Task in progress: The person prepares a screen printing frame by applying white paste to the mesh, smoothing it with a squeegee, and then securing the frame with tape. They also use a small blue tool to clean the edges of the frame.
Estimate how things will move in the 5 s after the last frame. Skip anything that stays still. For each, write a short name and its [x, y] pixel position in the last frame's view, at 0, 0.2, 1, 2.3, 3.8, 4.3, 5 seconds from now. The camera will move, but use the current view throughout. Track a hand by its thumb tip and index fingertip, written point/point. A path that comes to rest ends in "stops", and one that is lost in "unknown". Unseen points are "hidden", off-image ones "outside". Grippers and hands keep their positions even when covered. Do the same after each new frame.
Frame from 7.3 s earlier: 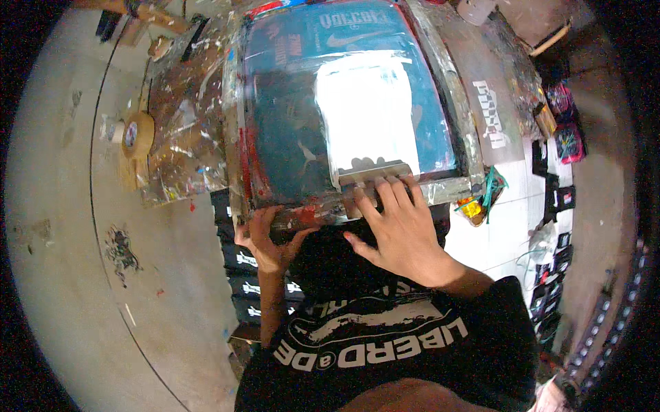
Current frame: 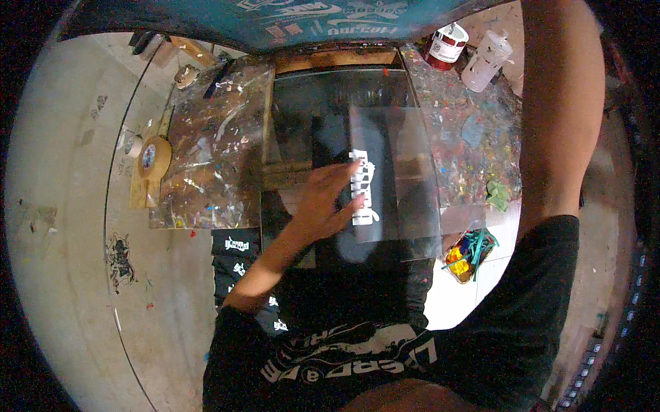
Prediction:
screen printing frame with blue mesh: hidden [322, 22] [344, 157] [332, 158] [333, 157] [338, 152] [335, 171]
wooden squeegee: hidden hidden [362, 215] [342, 152] [376, 207] [350, 127] [357, 194]
transparent film with white logo: [387, 180] [437, 189] [482, 187] stops
left hand: [365, 207]/[358, 161] [438, 237]/[453, 164] [322, 279]/[303, 256] [318, 281]/[276, 246] [308, 267]/[273, 235] [317, 281]/[277, 240] [314, 283]/[280, 242]

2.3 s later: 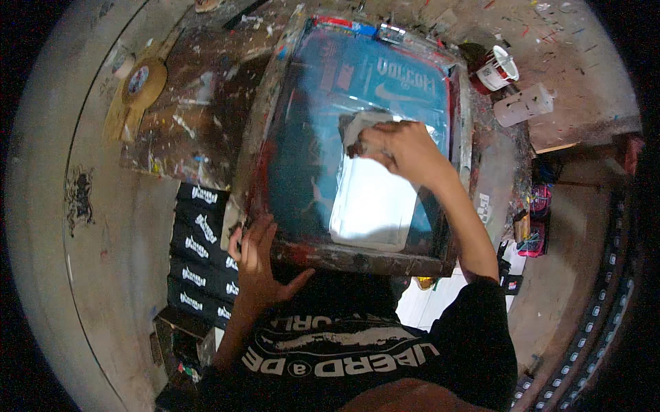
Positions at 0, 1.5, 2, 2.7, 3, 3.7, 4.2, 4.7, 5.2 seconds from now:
screen printing frame with blue mesh: [359, 142] [364, 142] [365, 137] [358, 157] [362, 155] [370, 156] [373, 148] [381, 155] [493, 19]
wooden squeegee: [371, 139] [390, 208] [386, 116] [377, 190] [370, 219] [369, 246] [374, 249] [388, 251] hidden
left hand: [308, 270]/[272, 224] [302, 255]/[274, 212] [308, 270]/[273, 216] [306, 273]/[279, 222] [301, 276]/[274, 229] [309, 264]/[285, 221] [299, 254]/[279, 226] [297, 263]/[276, 233] [379, 178]/[377, 142]
right hand: [372, 156]/[370, 140] [383, 213]/[399, 199] [377, 122]/[377, 99] [371, 199]/[373, 182] [370, 226]/[369, 213] [361, 250]/[361, 239] [354, 260]/[365, 239] [352, 287]/[374, 248] unknown

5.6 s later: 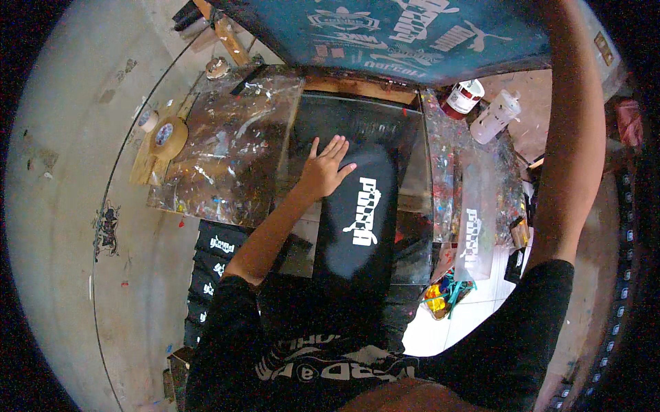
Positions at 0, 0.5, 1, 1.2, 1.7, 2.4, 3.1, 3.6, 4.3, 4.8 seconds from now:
screen printing frame with blue mesh: [397, 36] [362, 21] [400, 40] [410, 42] [420, 80] [355, 182] [346, 194] [348, 186] stops
black fabric piece with white logo: [359, 211] [227, 222] [240, 351] [274, 371] hidden hidden hidden hidden hidden hidden
red and white tub of white paste: [463, 99] [463, 99] [463, 99] [463, 99] [463, 99] [463, 99] [463, 99] [463, 99] [457, 91] [448, 85]
paste-coated metal spoon: [468, 78] [468, 78] [468, 78] [468, 78] [468, 78] [468, 78] [468, 78] [468, 78] [468, 78] [454, 64]
left hand: [352, 167]/[344, 144] [180, 241]/[176, 233] [258, 373]/[252, 370] [281, 377]/[278, 375] [222, 329]/[217, 327] [307, 280]/[285, 243] [278, 255]/[171, 284] [436, 124]/[402, 59] [468, 100]/[445, 73] [465, 93]/[451, 69]
right hand: outside outside [429, 144]/[432, 77] [427, 127]/[427, 63] [391, 112]/[403, 38] [346, 285]/[354, 261] [351, 286]/[358, 260] [339, 291]/[349, 263] [333, 292]/[329, 272] [339, 293]/[332, 276]

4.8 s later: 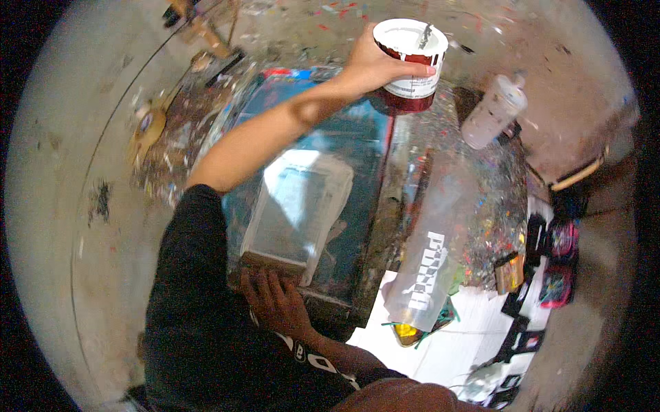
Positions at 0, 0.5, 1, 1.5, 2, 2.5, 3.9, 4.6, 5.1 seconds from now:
wooden squeegee: [273, 273] [271, 263] [262, 264] [263, 263] [263, 255] [272, 239] [166, 149] [165, 139] [179, 133]
red and white tub of white paste: [408, 64] [192, 155] [198, 185] [208, 201] [212, 201] [204, 199] stops
paste-coated metal spoon: [425, 37] [205, 137] [209, 170] [220, 185] [224, 187] [214, 186] hidden [205, 199] [209, 164]
left hand: [439, 76]/[427, 47] [214, 178]/[185, 128] [218, 211]/[186, 165] [228, 231]/[191, 179] [232, 234]/[198, 181] [226, 228]/[195, 175] [135, 103]/[171, 89] [139, 101]/[161, 108] [155, 90]/[175, 102]
right hand: [258, 291]/[249, 271] [268, 287]/[246, 260] [269, 284]/[243, 252] [272, 288]/[253, 257] [267, 272]/[266, 249] [258, 247]/[284, 226] [154, 131]/[168, 126] [213, 200]/[207, 188] [225, 131]/[227, 131]

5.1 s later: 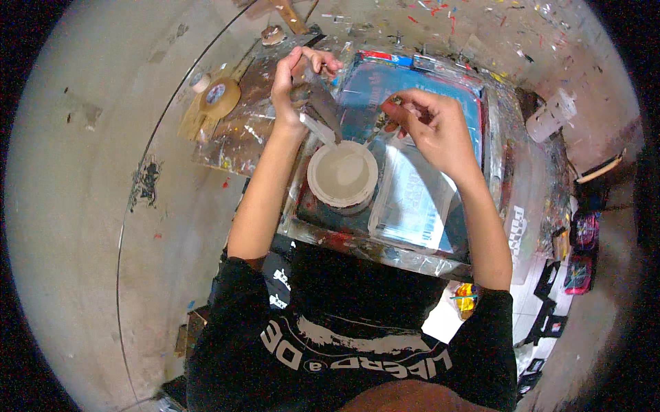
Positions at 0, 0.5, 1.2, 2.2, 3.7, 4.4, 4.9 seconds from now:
paste-coated metal spoon: [371, 139] [364, 138] [361, 123] [356, 127] [361, 94] [343, 121] [336, 135]
left hand: [290, 51]/[314, 69] [296, 58]/[319, 77] [306, 57]/[326, 78] [310, 55]/[330, 78] [303, 55]/[321, 74] [298, 52]/[317, 75] [294, 54]/[313, 71]
right hand: [395, 108]/[389, 108] [382, 97]/[382, 100] [377, 71]/[377, 77] [367, 101]/[363, 87] [407, 33]/[395, 34] [351, 105]/[355, 86] [366, 190]/[361, 176]

